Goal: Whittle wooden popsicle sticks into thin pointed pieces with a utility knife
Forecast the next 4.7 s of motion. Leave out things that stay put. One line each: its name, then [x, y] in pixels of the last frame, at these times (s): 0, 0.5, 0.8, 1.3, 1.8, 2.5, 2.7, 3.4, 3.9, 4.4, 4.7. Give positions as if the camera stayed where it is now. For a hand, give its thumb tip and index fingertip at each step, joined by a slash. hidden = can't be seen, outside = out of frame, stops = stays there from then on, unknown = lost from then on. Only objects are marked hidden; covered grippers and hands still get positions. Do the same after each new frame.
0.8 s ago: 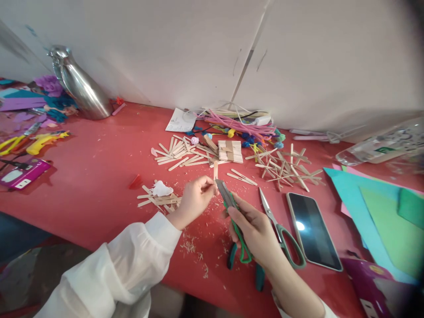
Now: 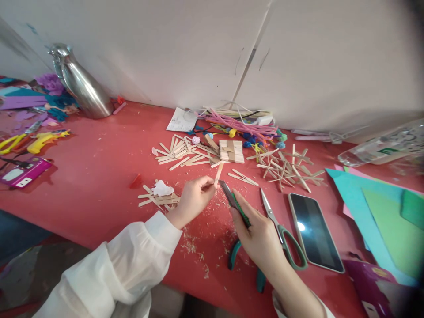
green utility knife: [238, 208] [236, 208] [236, 208] [237, 209] [235, 210] [237, 212] [237, 209] [232, 214] [237, 209] stops
right hand: [237, 212]/[233, 192] [238, 213]/[233, 195] [238, 212]/[233, 194] [236, 213]/[233, 194] [232, 213]/[231, 195] [234, 209]/[230, 193] [234, 213]/[232, 193] [228, 213]/[225, 198] [232, 213]/[231, 192] stops

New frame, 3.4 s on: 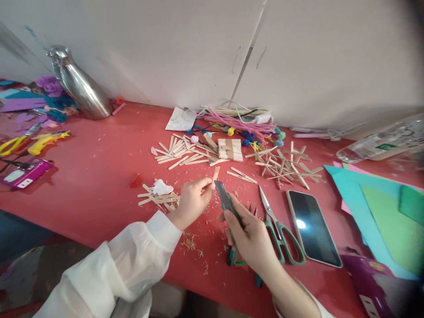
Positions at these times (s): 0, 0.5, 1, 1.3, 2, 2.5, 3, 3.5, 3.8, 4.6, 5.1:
green utility knife: [230, 211] [235, 206] [234, 206] [233, 208] [228, 203] [237, 207] [237, 207] [231, 207] [229, 205] [243, 206] [243, 203]
wooden popsicle stick: [215, 177] [215, 172] [217, 172] [218, 173] [219, 176] [217, 174] [220, 175] [220, 174] [220, 176] [225, 182] [217, 171]
right hand: [226, 210]/[223, 196] [231, 210]/[230, 189] [231, 210]/[229, 189] [231, 211]/[229, 191] [235, 211]/[228, 192] [232, 210]/[228, 193] [232, 209]/[227, 194] [229, 210]/[228, 192] [232, 211]/[230, 193] [240, 214]/[233, 197] [239, 210]/[236, 191]

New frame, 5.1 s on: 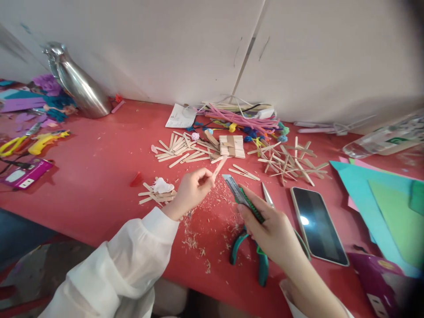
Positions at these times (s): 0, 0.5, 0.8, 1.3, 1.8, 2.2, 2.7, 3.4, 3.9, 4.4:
green utility knife: [245, 201] [242, 203] [239, 206] [241, 206] [239, 205] [232, 202] [238, 206] [240, 207] [239, 211] [240, 205]
wooden popsicle stick: [219, 169] [224, 172] [223, 176] [220, 170] [223, 170] [223, 173] [223, 173] [223, 176] [221, 169] [223, 171]
right hand: [241, 208]/[238, 189] [241, 210]/[237, 189] [237, 211]/[235, 192] [238, 209]/[235, 189] [235, 208]/[231, 190] [235, 210]/[232, 190] [241, 209]/[232, 189] [238, 210]/[235, 191] [233, 204]/[224, 195] [238, 208]/[236, 187]

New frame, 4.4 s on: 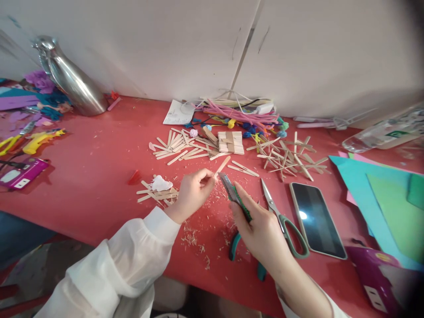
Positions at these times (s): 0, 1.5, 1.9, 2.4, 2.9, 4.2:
right hand: [237, 205]/[235, 184] [242, 204]/[234, 184] [240, 205]/[232, 185] [234, 206]/[231, 187] [230, 203]/[228, 186] [230, 203]/[226, 188]

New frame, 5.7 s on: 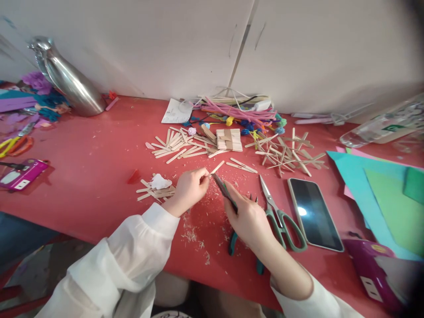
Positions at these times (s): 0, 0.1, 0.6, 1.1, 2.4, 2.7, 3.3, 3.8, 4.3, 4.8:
green utility knife: [228, 195] [226, 196] [246, 182] [239, 184] [241, 181] [235, 183] [221, 192] stops
wooden popsicle stick: [216, 169] [215, 169] [219, 170] [227, 189] [222, 188] [213, 170] [204, 160] [207, 162] stops
left hand: [207, 178]/[208, 182] [208, 179]/[208, 183] [215, 176]/[212, 183] [231, 194]/[216, 201] [217, 194]/[218, 196] [212, 182]/[208, 185] [207, 172]/[205, 176] [207, 173]/[199, 180] stops
right hand: [227, 201]/[224, 184] [230, 204]/[223, 183] [238, 184]/[238, 187] [229, 187]/[231, 194] [228, 177]/[228, 178] [224, 181]/[226, 182] [219, 198]/[213, 174] [219, 199]/[214, 176] [219, 201]/[214, 175] [219, 203]/[213, 176]

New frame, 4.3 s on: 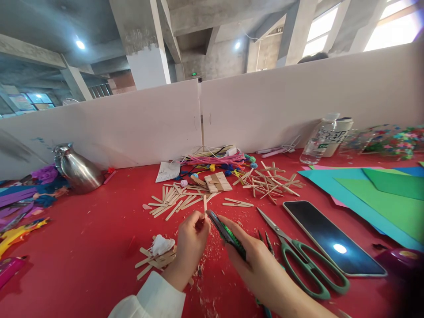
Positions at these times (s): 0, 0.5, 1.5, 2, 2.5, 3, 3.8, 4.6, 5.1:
green utility knife: [229, 236] [230, 238] [240, 236] [243, 235] [251, 212] [245, 214] [235, 229] [231, 243] [233, 241]
wooden popsicle stick: [205, 207] [206, 209] [211, 212] [215, 215] [213, 210] [227, 235] [204, 208] [206, 209] [204, 206]
left hand: [209, 218]/[204, 229] [208, 220]/[205, 229] [213, 227]/[210, 234] [213, 227]/[209, 236] [213, 222]/[211, 230] [226, 243]/[228, 248] [211, 218]/[213, 227] [209, 220]/[209, 235] [210, 219]/[212, 232]
right hand: [230, 246]/[215, 217] [230, 248]/[215, 219] [243, 245]/[218, 221] [248, 245]/[220, 223] [239, 214]/[244, 218] [232, 221]/[239, 221] [232, 237]/[223, 218] [229, 253]/[215, 221] [229, 248]/[216, 218]

